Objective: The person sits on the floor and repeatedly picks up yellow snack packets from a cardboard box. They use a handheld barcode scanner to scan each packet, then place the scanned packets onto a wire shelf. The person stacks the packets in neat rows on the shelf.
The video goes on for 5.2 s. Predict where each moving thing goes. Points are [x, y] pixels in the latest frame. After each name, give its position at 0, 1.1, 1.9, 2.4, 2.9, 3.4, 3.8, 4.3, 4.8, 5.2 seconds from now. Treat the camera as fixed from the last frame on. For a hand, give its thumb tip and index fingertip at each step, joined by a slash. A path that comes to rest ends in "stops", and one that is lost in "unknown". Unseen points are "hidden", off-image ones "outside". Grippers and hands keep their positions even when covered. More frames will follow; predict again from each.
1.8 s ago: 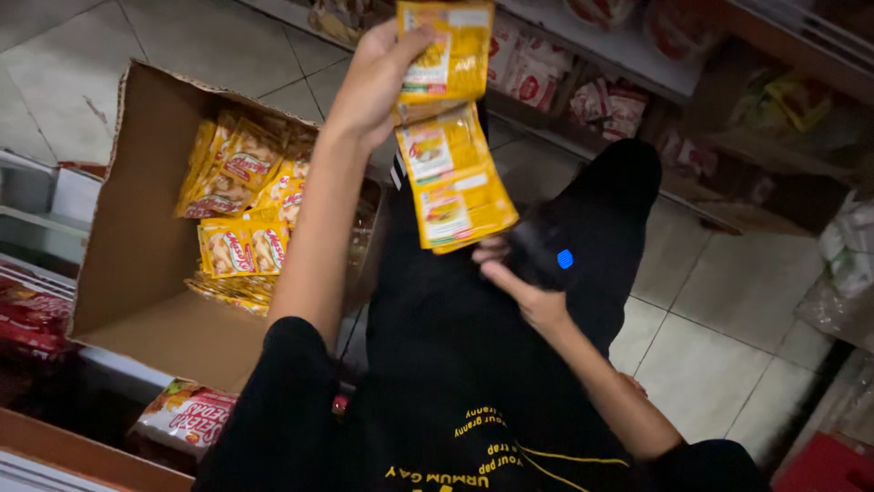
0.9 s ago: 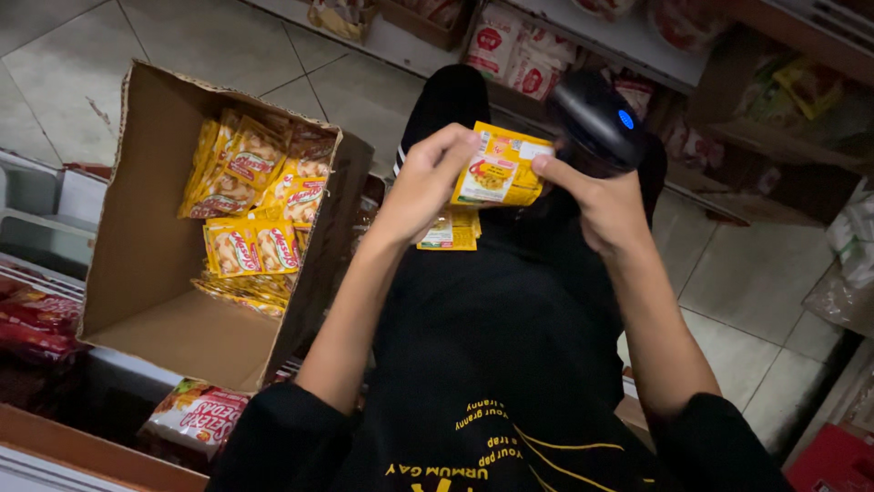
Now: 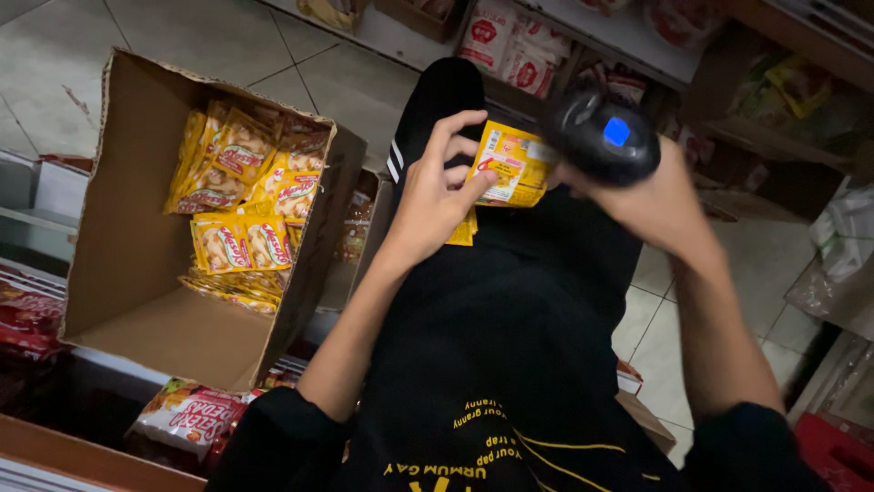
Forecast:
strip of yellow seasoning packets: [508, 169] [496, 149] [501, 152] [502, 155] [505, 153] [490, 162] [489, 173] [490, 170] [499, 161] [498, 153]
black handheld barcode scanner: [601, 135] [606, 88] [578, 170] [594, 148] [619, 102] [573, 192] [568, 202] [573, 214] [586, 188] [607, 107]
left hand: [492, 177]/[479, 115] [486, 149]/[490, 126] [489, 156]/[479, 103] [499, 159]/[470, 97] [496, 185]/[487, 159] [497, 167]/[489, 142] [497, 170]/[486, 142] [494, 171]/[485, 144] [487, 144]/[498, 119] [493, 177]/[494, 150]
right hand: [566, 178]/[571, 144] [548, 151]/[557, 131] [617, 212]/[591, 153] [580, 199]/[587, 118] [580, 160]/[571, 127] [617, 225]/[589, 177] [591, 238]/[577, 186] [593, 248]/[581, 192] [553, 245]/[549, 203] [556, 163]/[558, 153]

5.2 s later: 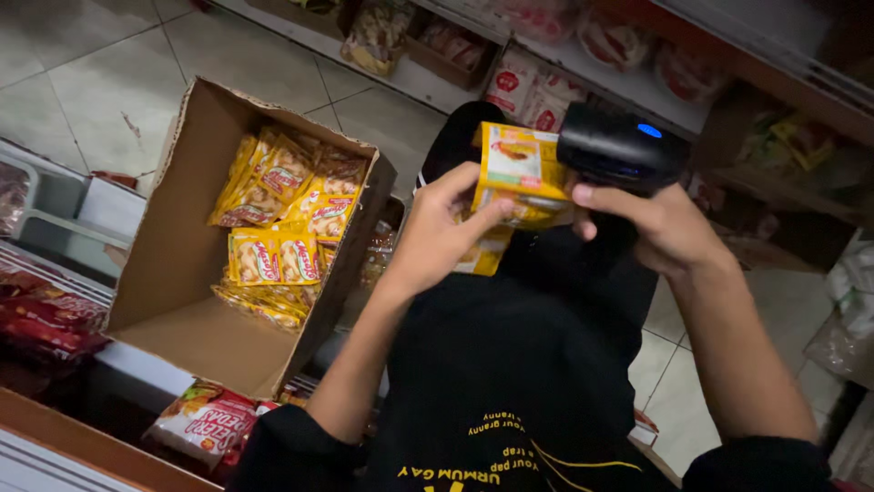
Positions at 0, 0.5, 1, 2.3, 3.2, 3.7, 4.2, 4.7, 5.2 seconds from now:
strip of yellow seasoning packets: [519, 184] [501, 198] [503, 193] [499, 195] [519, 203] [521, 200] [528, 187] [534, 172] [558, 191]
black handheld barcode scanner: [621, 148] [576, 221] [578, 214] [586, 217] [607, 214] [620, 172] [606, 244] [614, 210] [672, 160]
left hand: [514, 206]/[515, 181] [503, 192]/[502, 172] [508, 195]/[503, 165] [501, 188]/[497, 168] [513, 199]/[523, 165] [520, 206]/[523, 180] [528, 204]/[526, 173] [535, 222]/[533, 153] [547, 205]/[546, 174]
right hand: [573, 196]/[575, 187] [609, 255]/[585, 201] [593, 255]/[578, 202] [607, 248]/[595, 200] [574, 264]/[570, 222] [587, 219]/[587, 184] [632, 279]/[617, 226] [587, 261]/[579, 216] [624, 207]/[628, 177]

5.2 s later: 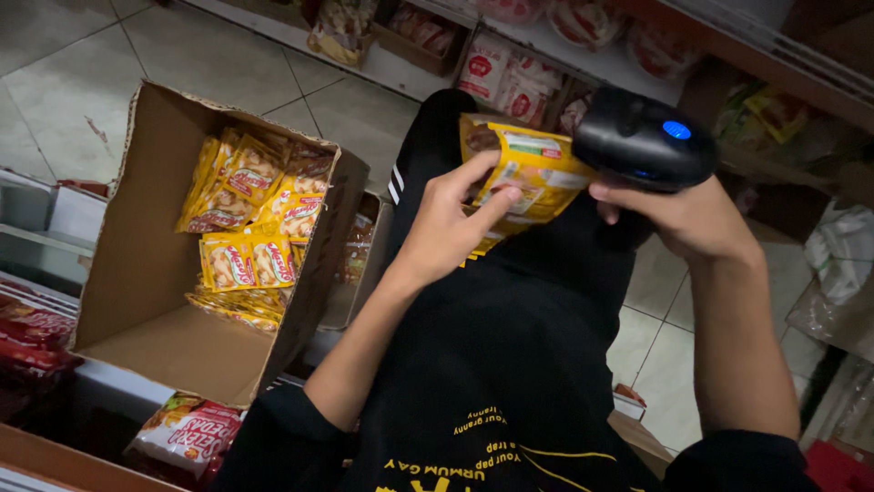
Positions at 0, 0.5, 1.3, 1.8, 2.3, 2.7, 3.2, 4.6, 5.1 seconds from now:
strip of yellow seasoning packets: [530, 178] [519, 179] [521, 163] [504, 152] [516, 163] [511, 153] [512, 158] [634, 145] [626, 151]
black handheld barcode scanner: [642, 141] [610, 198] [601, 175] [636, 132] [628, 103] [598, 189] [587, 219] [766, 99] [716, 212]
left hand: [518, 193]/[516, 161] [512, 186]/[504, 142] [511, 202]/[495, 119] [486, 261]/[439, 139] [497, 185]/[492, 144] [501, 180]/[488, 129] [498, 176]/[491, 130] [613, 143]/[618, 114] [606, 159]/[611, 129]
right hand: [596, 191]/[599, 160] [647, 238]/[623, 192] [569, 227]/[568, 189] [600, 203]/[575, 130] [574, 159]/[576, 117] [634, 227]/[611, 176] [612, 250]/[601, 196] [700, 157]/[701, 120] [744, 260]/[743, 185]

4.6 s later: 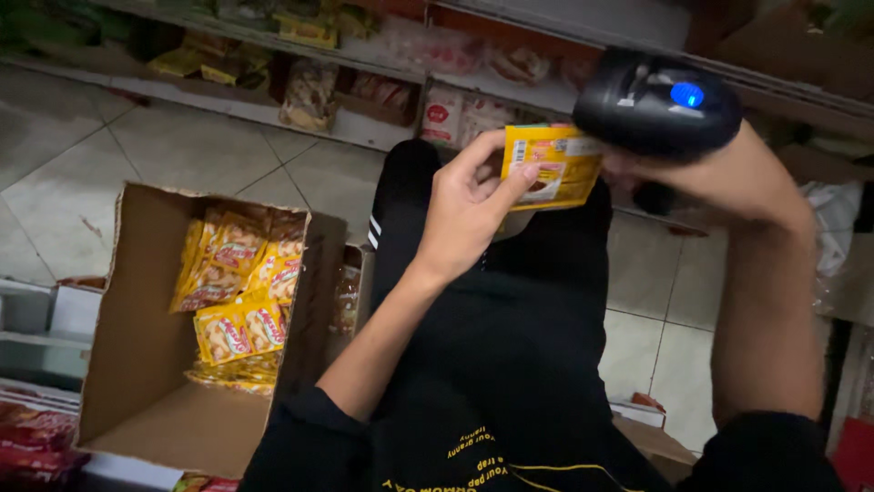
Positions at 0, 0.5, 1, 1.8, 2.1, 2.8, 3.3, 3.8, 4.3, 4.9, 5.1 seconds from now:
strip of yellow seasoning packets: [553, 167] [552, 171] [549, 184] [552, 189] [550, 196] [548, 189] [557, 182] [536, 199] [537, 199] [536, 193] [544, 180]
black handheld barcode scanner: [658, 107] [644, 214] [654, 203] [658, 177] [643, 215] [628, 209] [663, 154] [619, 223] [626, 240] [621, 175] [639, 157]
left hand: [531, 169]/[534, 141] [534, 182]/[535, 153] [530, 188]/[536, 156] [536, 191]/[536, 161] [537, 197]/[535, 166] [535, 200]/[534, 163] [535, 200]/[536, 179] [521, 202]/[519, 178] [523, 205]/[521, 178] [523, 211]/[521, 166] [526, 211]/[528, 188]
right hand: [614, 168]/[610, 133] [680, 255]/[662, 186] [634, 253]/[639, 165] [626, 235]/[619, 199] [670, 252]/[662, 213] [604, 262]/[598, 207] [630, 196]/[613, 166] [651, 254]/[625, 202] [631, 280]/[628, 218] [587, 217]/[579, 183] [603, 191]/[595, 157]

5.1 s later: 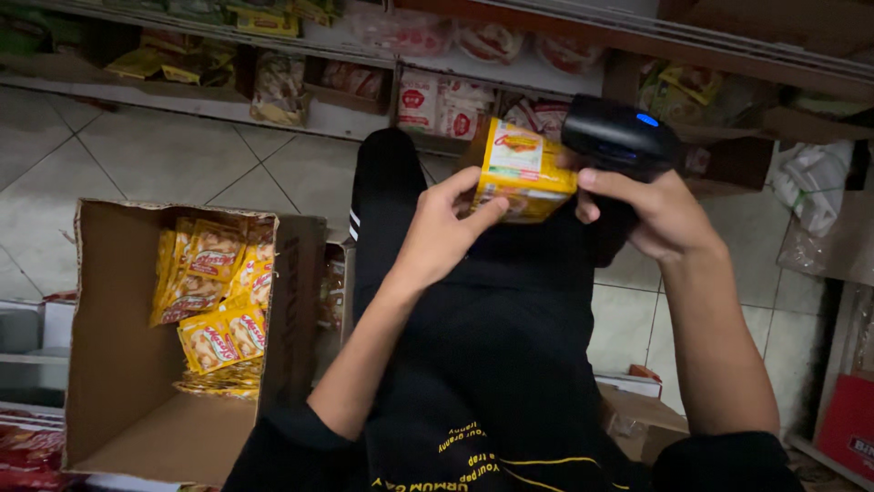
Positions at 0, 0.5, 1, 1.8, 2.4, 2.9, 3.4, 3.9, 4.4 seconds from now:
strip of yellow seasoning packets: [526, 171] [525, 197] [526, 192] [513, 188] [508, 199] [506, 194] [508, 202] [520, 111] [513, 141]
black handheld barcode scanner: [621, 142] [638, 177] [617, 238] [608, 160] [597, 208] [588, 229] [595, 190] [671, 49] [603, 68]
left hand: [509, 204]/[511, 180] [516, 199]/[516, 173] [514, 197]/[514, 171] [512, 207]/[509, 172] [511, 200]/[507, 177] [512, 200]/[505, 175] [511, 202]/[510, 176] [490, 177]/[485, 140] [486, 196]/[485, 183]
right hand: [586, 180]/[577, 145] [646, 223]/[645, 181] [643, 279]/[621, 212] [570, 209]/[573, 186] [620, 240]/[605, 205] [614, 264]/[598, 208] [570, 240]/[562, 204] [612, 102]/[604, 53] [573, 96]/[577, 84]

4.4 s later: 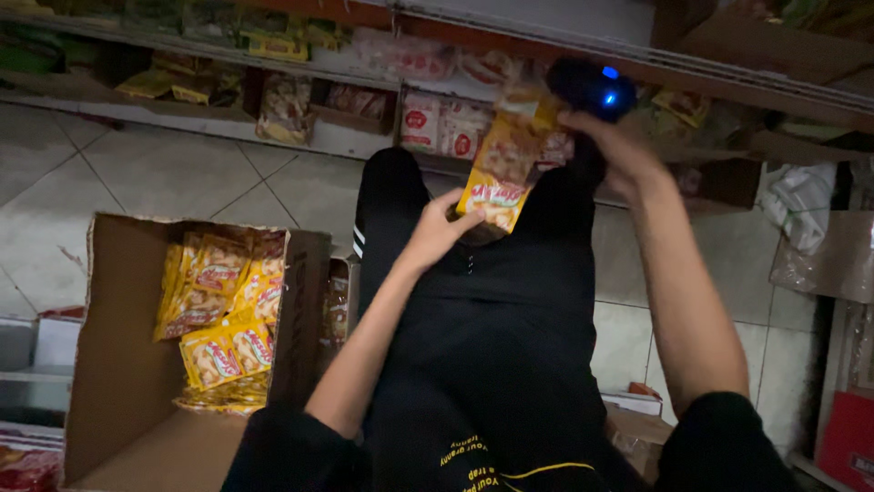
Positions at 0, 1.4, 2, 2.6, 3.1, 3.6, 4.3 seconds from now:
strip of yellow seasoning packets: [508, 161] [513, 174] [515, 148] [507, 159] [511, 135] [469, 127] [527, 188]
black handheld barcode scanner: [591, 93] [610, 151] [612, 112] [615, 116] [619, 147] [556, 174] [622, 158]
left hand: [483, 214]/[482, 202] [501, 168]/[505, 156] [500, 141]/[504, 132] [499, 141]/[479, 112] [509, 150]/[504, 132] [454, 109]/[443, 81] [489, 218]/[515, 171]
right hand: [563, 119]/[567, 107] [559, 178]/[573, 161] [560, 148]/[569, 125] [553, 152]/[570, 126] [560, 175]/[578, 151] [508, 205]/[518, 183] [554, 188]/[573, 162]

